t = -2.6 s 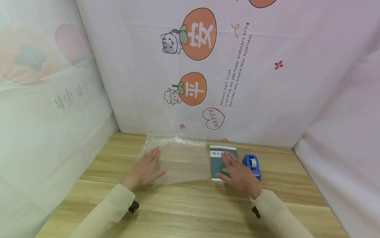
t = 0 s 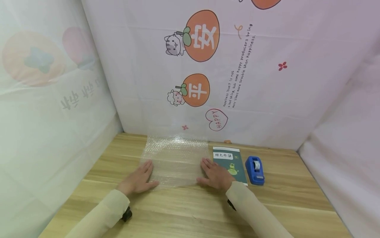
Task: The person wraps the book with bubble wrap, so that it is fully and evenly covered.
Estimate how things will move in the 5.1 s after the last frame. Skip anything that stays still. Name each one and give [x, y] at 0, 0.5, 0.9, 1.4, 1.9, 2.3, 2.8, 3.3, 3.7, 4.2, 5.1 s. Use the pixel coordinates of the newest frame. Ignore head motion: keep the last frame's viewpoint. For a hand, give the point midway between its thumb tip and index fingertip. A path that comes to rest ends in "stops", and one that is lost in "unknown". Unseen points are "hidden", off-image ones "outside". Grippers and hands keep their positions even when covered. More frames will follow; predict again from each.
clear bubble wrap sheet: [176, 161] [178, 161] [180, 162] [181, 164] [181, 165] [180, 168] [179, 170] [180, 172] [180, 172] [178, 170] [176, 166]
left hand: [159, 173] [162, 174] [167, 176] [171, 177] [171, 178] [165, 170] [162, 167] [162, 170] [161, 172] [160, 173] [157, 167]

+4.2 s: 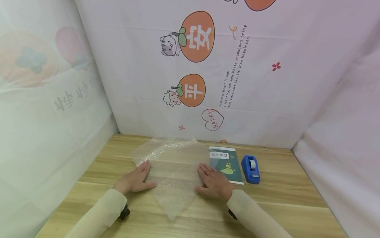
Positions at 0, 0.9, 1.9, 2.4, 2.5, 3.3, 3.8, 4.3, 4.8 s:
clear bubble wrap sheet: [175, 170] [173, 166] [169, 164] stops
left hand: [157, 173] [154, 168] [166, 161] [186, 162] [190, 163] [211, 168] [217, 171] stops

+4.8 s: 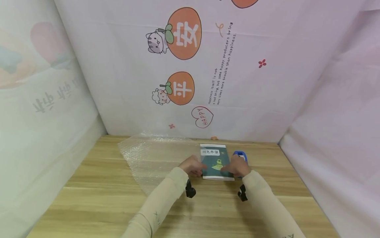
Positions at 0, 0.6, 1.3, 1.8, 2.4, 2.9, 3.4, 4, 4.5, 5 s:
dark green book: [216, 162] [216, 162] [216, 161] [215, 160] [216, 159] [220, 157] [222, 151] [208, 147] [185, 148] [169, 147]
left hand: [209, 170] [209, 171] [209, 166] [208, 167] [208, 168] [211, 167] [212, 162] [197, 158] [175, 161] [158, 159]
right hand: [231, 168] [232, 167] [231, 168] [234, 168] [231, 167] [235, 166] [236, 161] [222, 157] [200, 157] [184, 157]

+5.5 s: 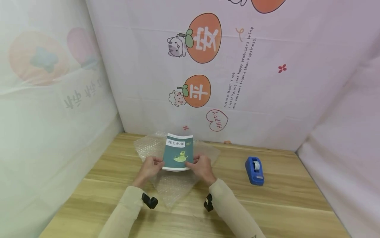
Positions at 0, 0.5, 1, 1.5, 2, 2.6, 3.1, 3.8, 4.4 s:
clear bubble wrap sheet: [175, 165] [175, 165] [175, 165] [175, 165] [175, 165] [175, 165] [176, 166] [177, 167] [184, 168]
dark green book: [178, 153] [177, 155] [177, 157] [177, 157] [177, 158] [178, 158] [178, 158] [178, 158] [185, 160]
left hand: [167, 162] [165, 164] [166, 167] [166, 170] [165, 169] [165, 167] [165, 172] [167, 174] [174, 175]
right hand: [192, 162] [190, 165] [191, 166] [192, 169] [194, 171] [197, 166] [199, 172] [200, 175] [207, 177]

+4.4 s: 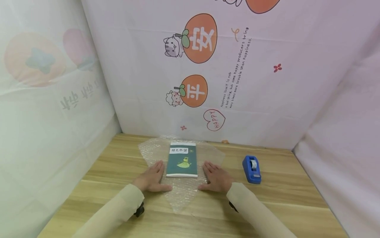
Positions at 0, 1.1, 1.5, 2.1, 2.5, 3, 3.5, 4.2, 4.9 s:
clear bubble wrap sheet: [181, 167] [196, 169] [198, 170] hidden hidden hidden [198, 170] [197, 170] [193, 169]
dark green book: [182, 159] [196, 161] stops
left hand: [171, 175] [186, 177] [187, 178] unknown
right hand: [205, 176] [220, 179] [224, 178] [237, 165] [247, 163] [248, 166] [245, 165] [235, 160] [226, 154]

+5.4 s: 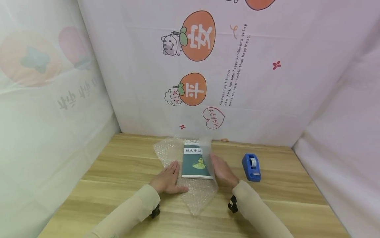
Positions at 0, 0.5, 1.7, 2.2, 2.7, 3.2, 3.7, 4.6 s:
left hand: [187, 177] [187, 177] [185, 174] [168, 155] [157, 147] [156, 151] [161, 152] [171, 155]
right hand: [216, 153] [207, 164] [206, 168] unknown

